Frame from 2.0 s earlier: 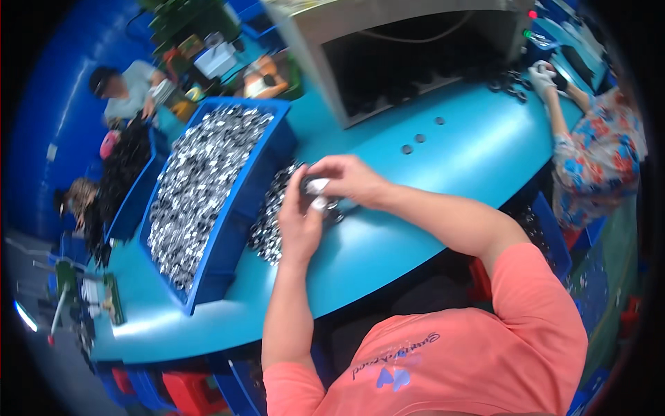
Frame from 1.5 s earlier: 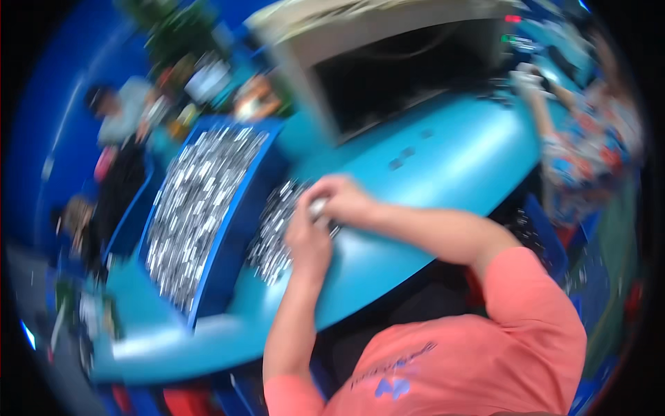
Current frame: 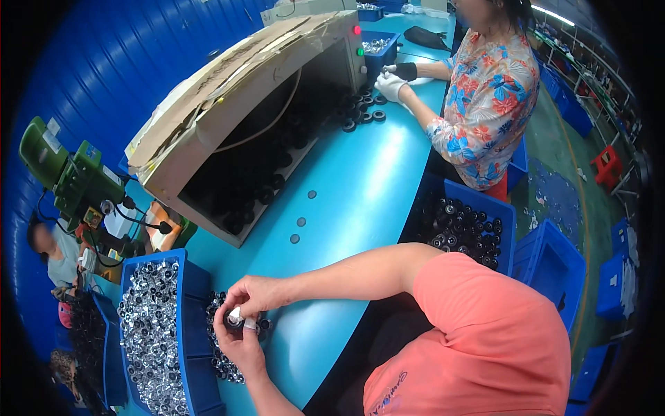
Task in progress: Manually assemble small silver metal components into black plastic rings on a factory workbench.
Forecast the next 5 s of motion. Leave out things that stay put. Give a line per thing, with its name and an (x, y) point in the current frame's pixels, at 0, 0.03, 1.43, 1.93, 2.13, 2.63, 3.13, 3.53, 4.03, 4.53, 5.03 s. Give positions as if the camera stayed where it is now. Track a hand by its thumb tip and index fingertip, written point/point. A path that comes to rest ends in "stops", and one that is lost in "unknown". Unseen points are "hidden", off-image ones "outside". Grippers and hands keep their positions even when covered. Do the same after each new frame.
black plastic ring with silver hub: (234, 320) (234, 319) (233, 317) (235, 317) (238, 316) (231, 316) (235, 316) (239, 398) hidden hidden hidden
left hand: (249, 318)/(225, 303) (250, 318)/(226, 302) (250, 314)/(226, 301) (251, 315)/(228, 302) (253, 314)/(231, 301) (247, 313)/(224, 302) (250, 312)/(228, 302) (238, 388)/(229, 381) outside (309, 320)/(308, 313) (312, 320)/(312, 316)
right hand: (237, 317)/(230, 314) (238, 317)/(231, 314) (232, 306)/(226, 306) (234, 309)/(229, 308) (240, 314)/(234, 311) (232, 306)/(224, 307) (234, 304)/(226, 308) (233, 293)/(227, 293) (227, 214)/(222, 213) (207, 210)/(205, 206) (200, 208)/(195, 201)

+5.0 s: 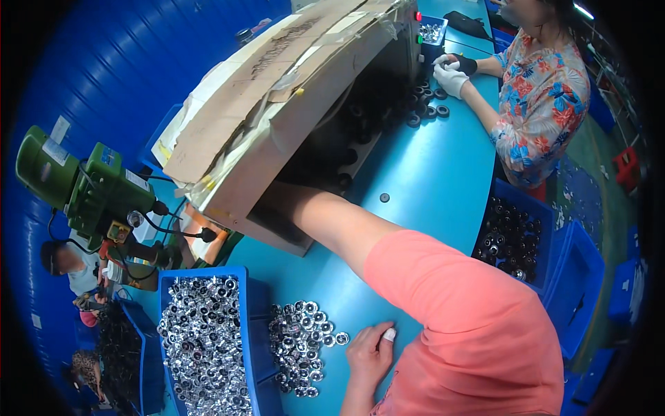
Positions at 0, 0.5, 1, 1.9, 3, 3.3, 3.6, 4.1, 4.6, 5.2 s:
black plastic ring: hidden hidden (288, 211) (335, 339) (323, 332) (327, 332) (327, 331) (330, 335) (309, 341) (307, 341)
left hand: (389, 331)/(389, 327) (389, 330)/(389, 326) (387, 329)/(385, 321) (315, 342)/(311, 320) (311, 341)/(311, 319) (316, 340)/(314, 316) (310, 343)/(313, 316) (344, 335)/(321, 322) (288, 351)/(305, 325) (290, 350)/(306, 328)
right hand: (249, 211)/(242, 203) (242, 201)/(232, 187) (292, 220)/(271, 203) (348, 330)/(328, 337) (345, 321)/(324, 312) (348, 328)/(324, 323) (350, 325)/(323, 322) (342, 329)/(324, 326) (327, 300)/(308, 298) (326, 315)/(309, 308)

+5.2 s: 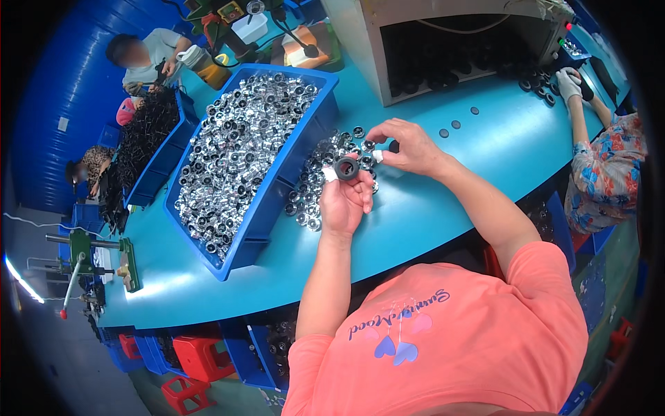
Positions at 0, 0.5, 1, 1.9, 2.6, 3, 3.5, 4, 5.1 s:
silver metal hub: (369, 146) (362, 158) (368, 150) (373, 145) (371, 146) (373, 146) (372, 149) (366, 157) hidden
left hand: (327, 168)/(355, 157) (328, 168)/(355, 156) (330, 168)/(358, 158) (330, 170)/(353, 158) (328, 168)/(351, 155) (332, 170)/(347, 152) (333, 169)/(344, 150) (333, 169)/(346, 150) (371, 177)/(352, 157)
right hand: (380, 156)/(371, 139) (372, 167)/(363, 152) (374, 155)/(362, 141) (379, 149)/(365, 136) (375, 149)/(365, 139) (376, 149)/(365, 138) (376, 158)/(364, 144) (376, 166)/(363, 153) (376, 162)/(358, 156)

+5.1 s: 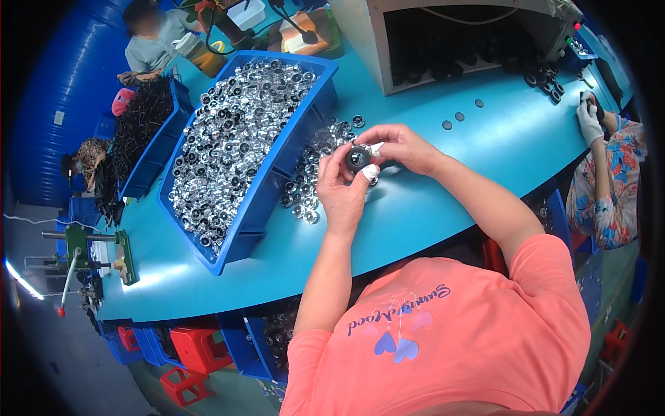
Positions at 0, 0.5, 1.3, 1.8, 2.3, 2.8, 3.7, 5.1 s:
black plastic ring: (357, 158) (359, 160) (354, 154) (355, 155) (353, 155) (354, 155) (349, 159) (344, 169)
silver metal hub: hidden hidden (364, 150) (362, 152) (366, 146) (359, 153) (359, 153) (347, 167)
left hand: (371, 169)/(351, 147) (375, 171)/(353, 147) (360, 162)/(352, 142) (362, 164)/(351, 139) (351, 162)/(352, 139) (351, 162)/(356, 140) (347, 163)/(345, 146) (343, 163)/(344, 151)
right hand: (376, 153)/(357, 146) (375, 155)/(357, 148) (374, 155)/(356, 142) (371, 162)/(361, 145) (372, 160)/(370, 144) (373, 161)/(369, 153) (366, 159)/(353, 146) (358, 170)/(346, 158)

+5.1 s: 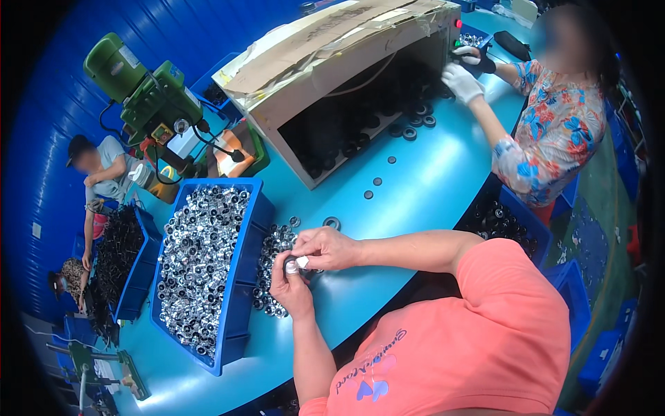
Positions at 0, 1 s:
left hand: (290, 262)/(288, 252) (312, 262)/(294, 243)

